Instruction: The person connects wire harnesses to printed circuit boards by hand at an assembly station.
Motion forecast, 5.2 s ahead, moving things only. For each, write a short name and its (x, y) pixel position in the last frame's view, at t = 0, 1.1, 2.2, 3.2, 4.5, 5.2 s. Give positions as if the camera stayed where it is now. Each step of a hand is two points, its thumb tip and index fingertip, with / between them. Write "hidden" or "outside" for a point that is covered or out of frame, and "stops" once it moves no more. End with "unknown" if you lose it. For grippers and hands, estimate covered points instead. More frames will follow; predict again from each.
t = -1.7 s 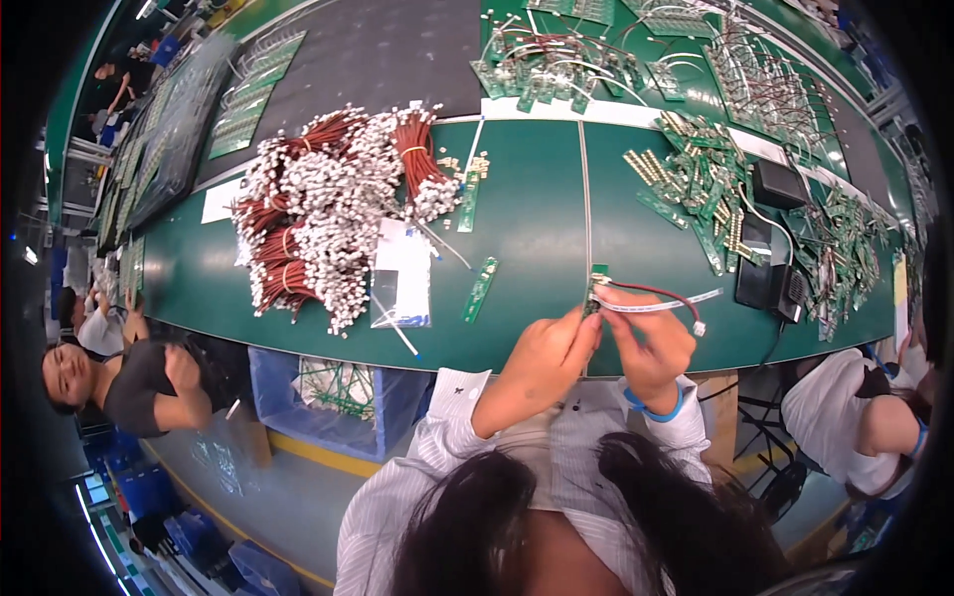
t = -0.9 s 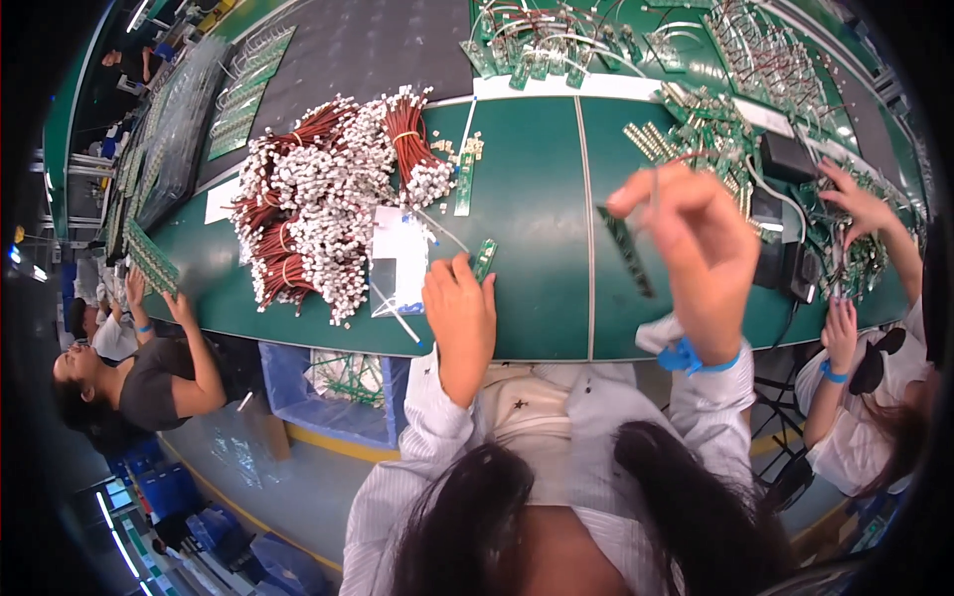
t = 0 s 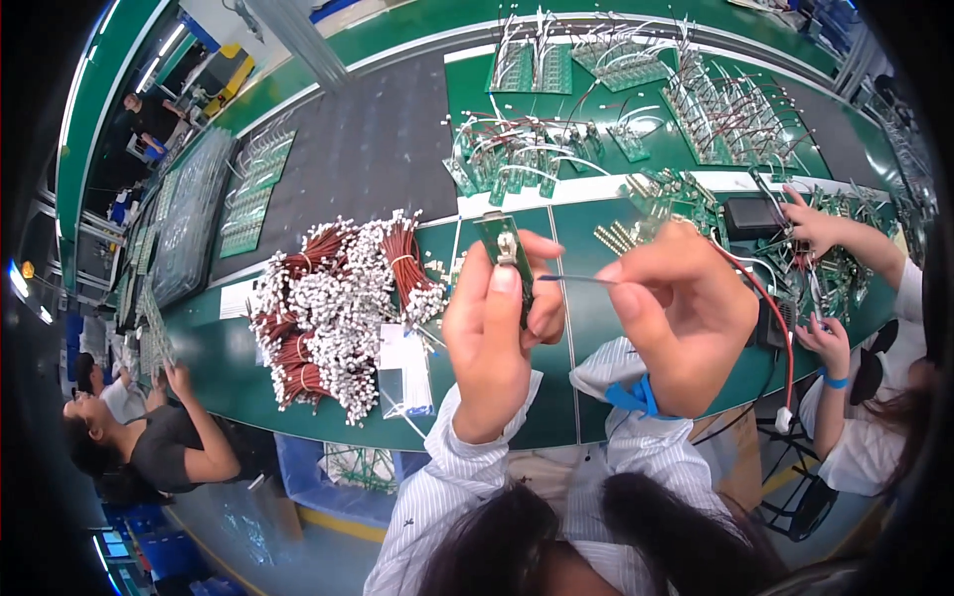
narrow green circuit board: (507, 261) (356, 299) (516, 234) (533, 238) (539, 230) (552, 232)
green circuit board with attached cables: (656, 221) hidden (713, 240) (708, 251) (686, 237) (674, 230)
red and black wire harness: (775, 313) (675, 327) (725, 417) (706, 422) (699, 401) (711, 385)
white flat ribbon cable: (593, 280) (494, 325) (552, 291) (537, 270) (564, 298) (576, 299)
left hand: (499, 272)/(542, 254) (396, 277)/(357, 234) (482, 274)/(469, 237) (495, 271)/(482, 240) (491, 267)/(480, 233) (501, 262)/(488, 227)
right hand: (608, 289)/(621, 278) (514, 326)/(511, 306) (600, 304)/(596, 274) (586, 294)/(573, 270) (554, 289)/(553, 261) (557, 277)/(554, 255)

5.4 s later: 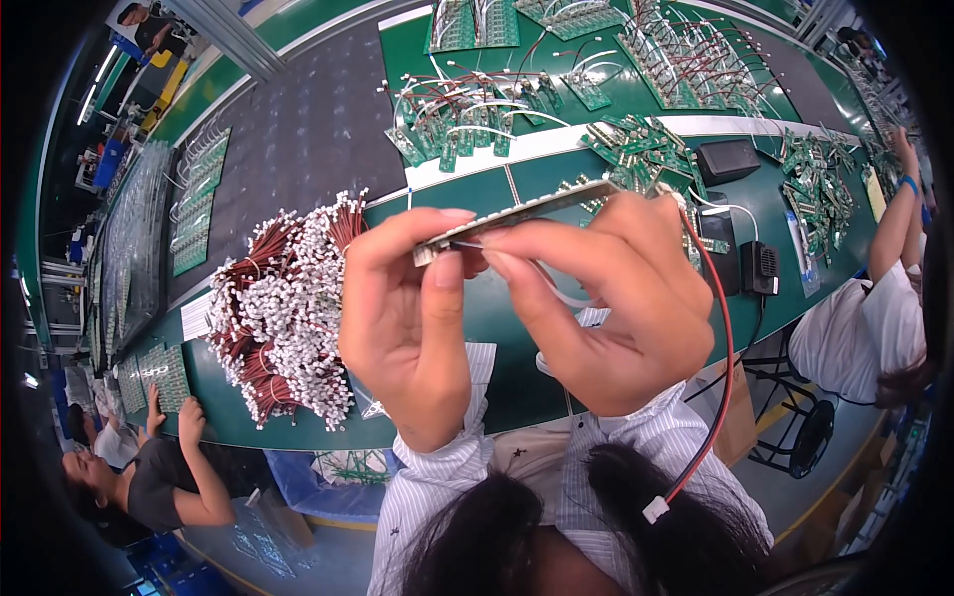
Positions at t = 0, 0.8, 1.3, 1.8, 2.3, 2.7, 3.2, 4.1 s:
narrow green circuit board: (514, 215) (514, 210) (508, 198) (489, 192) (429, 187) (359, 196) (377, 162) (369, 165)
green circuit board with attached cables: (666, 195) (664, 194) (641, 184) (611, 179) (470, 232) (403, 261) (487, 251) (445, 263)
red and black wire harness: (729, 372) (725, 371) (727, 343) (709, 317) (487, 228) (453, 305) (474, 273) hidden
white flat ribbon cable: (552, 286) (550, 284) (550, 280) (515, 257) (441, 214) (373, 238) (428, 222) (408, 232)
left hand: (449, 258)/(431, 213) (453, 255)/(433, 215) (451, 249)/(428, 212) (439, 245)/(412, 217) (410, 228)/(386, 213) (348, 230)/(335, 216) (322, 220)/(318, 208) (335, 200)/(333, 185)
right hand: (522, 259)/(516, 234) (521, 256)/(515, 230) (504, 246)/(504, 228) (486, 245)/(490, 222) (460, 233)/(464, 175) (516, 475)/(490, 464) (435, 431)/(424, 415) (540, 396)/(535, 383)

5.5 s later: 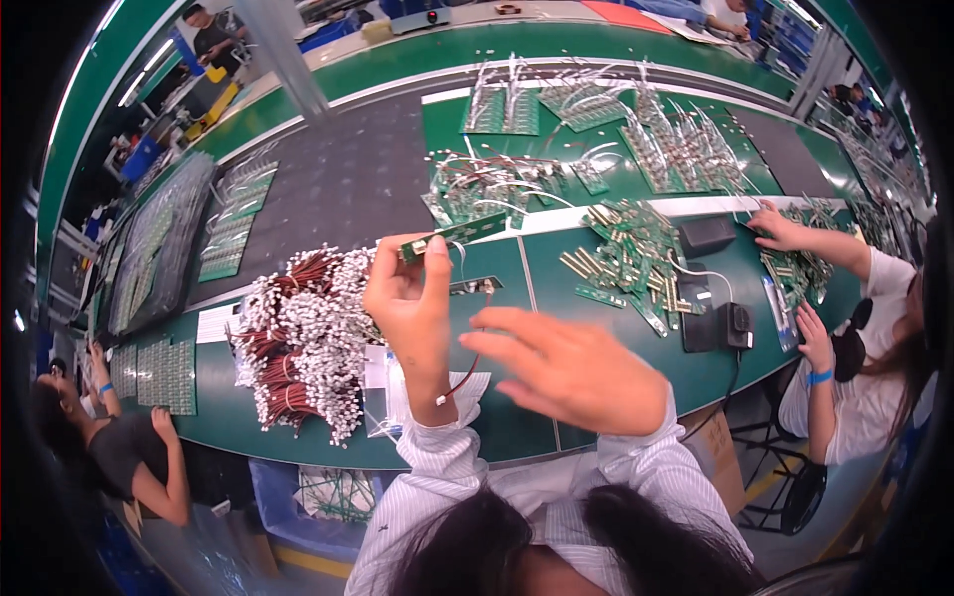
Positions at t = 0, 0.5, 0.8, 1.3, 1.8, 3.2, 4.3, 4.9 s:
narrow green circuit board: (456, 235) (456, 229) (481, 253) (488, 246) (454, 262) (516, 236) (474, 247) (624, 247)
green circuit board with attached cables: (474, 286) (485, 313) (503, 298) (521, 322) (505, 318) hidden (532, 302) (654, 292)
red and black wire harness: (475, 355) (470, 354) (522, 267) (513, 266) (533, 271) (524, 254) (499, 262) hidden
white flat ribbon cable: (459, 259) (471, 270) (494, 257) hidden hidden hidden hidden hidden
left hand: (440, 243)/(432, 244) (436, 239)/(428, 233) (477, 259)/(460, 240) (489, 270)/(481, 229) (465, 267)/(456, 248) (502, 264)/(510, 224) (485, 268)/(478, 234) (470, 262)/(468, 207)
right hand: (518, 380)/(488, 334) (478, 360)/(467, 356) (523, 282)/(520, 267) (522, 279)/(527, 258) (540, 251)/(531, 274) (534, 265)/(526, 254) (527, 281)/(517, 259) (669, 262)/(668, 251)

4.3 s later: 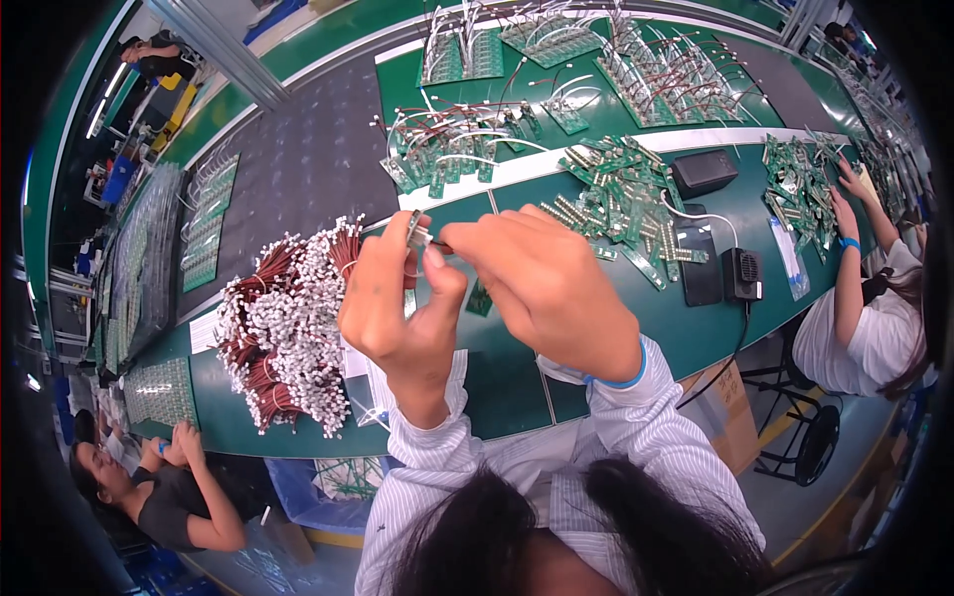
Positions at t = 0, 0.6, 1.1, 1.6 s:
narrow green circuit board: (413, 229) (601, 208) (748, 215) (755, 170)
green circuit board with attached cables: (480, 295) (642, 263) (774, 204) (756, 214)
left hand: (431, 251)/(413, 215) (395, 259)/(391, 188) (336, 267)/(358, 212) (343, 265)/(373, 216)
right hand: (479, 263)/(461, 241) (661, 220)/(659, 206) (777, 193)/(773, 196) (675, 249)/(683, 244)

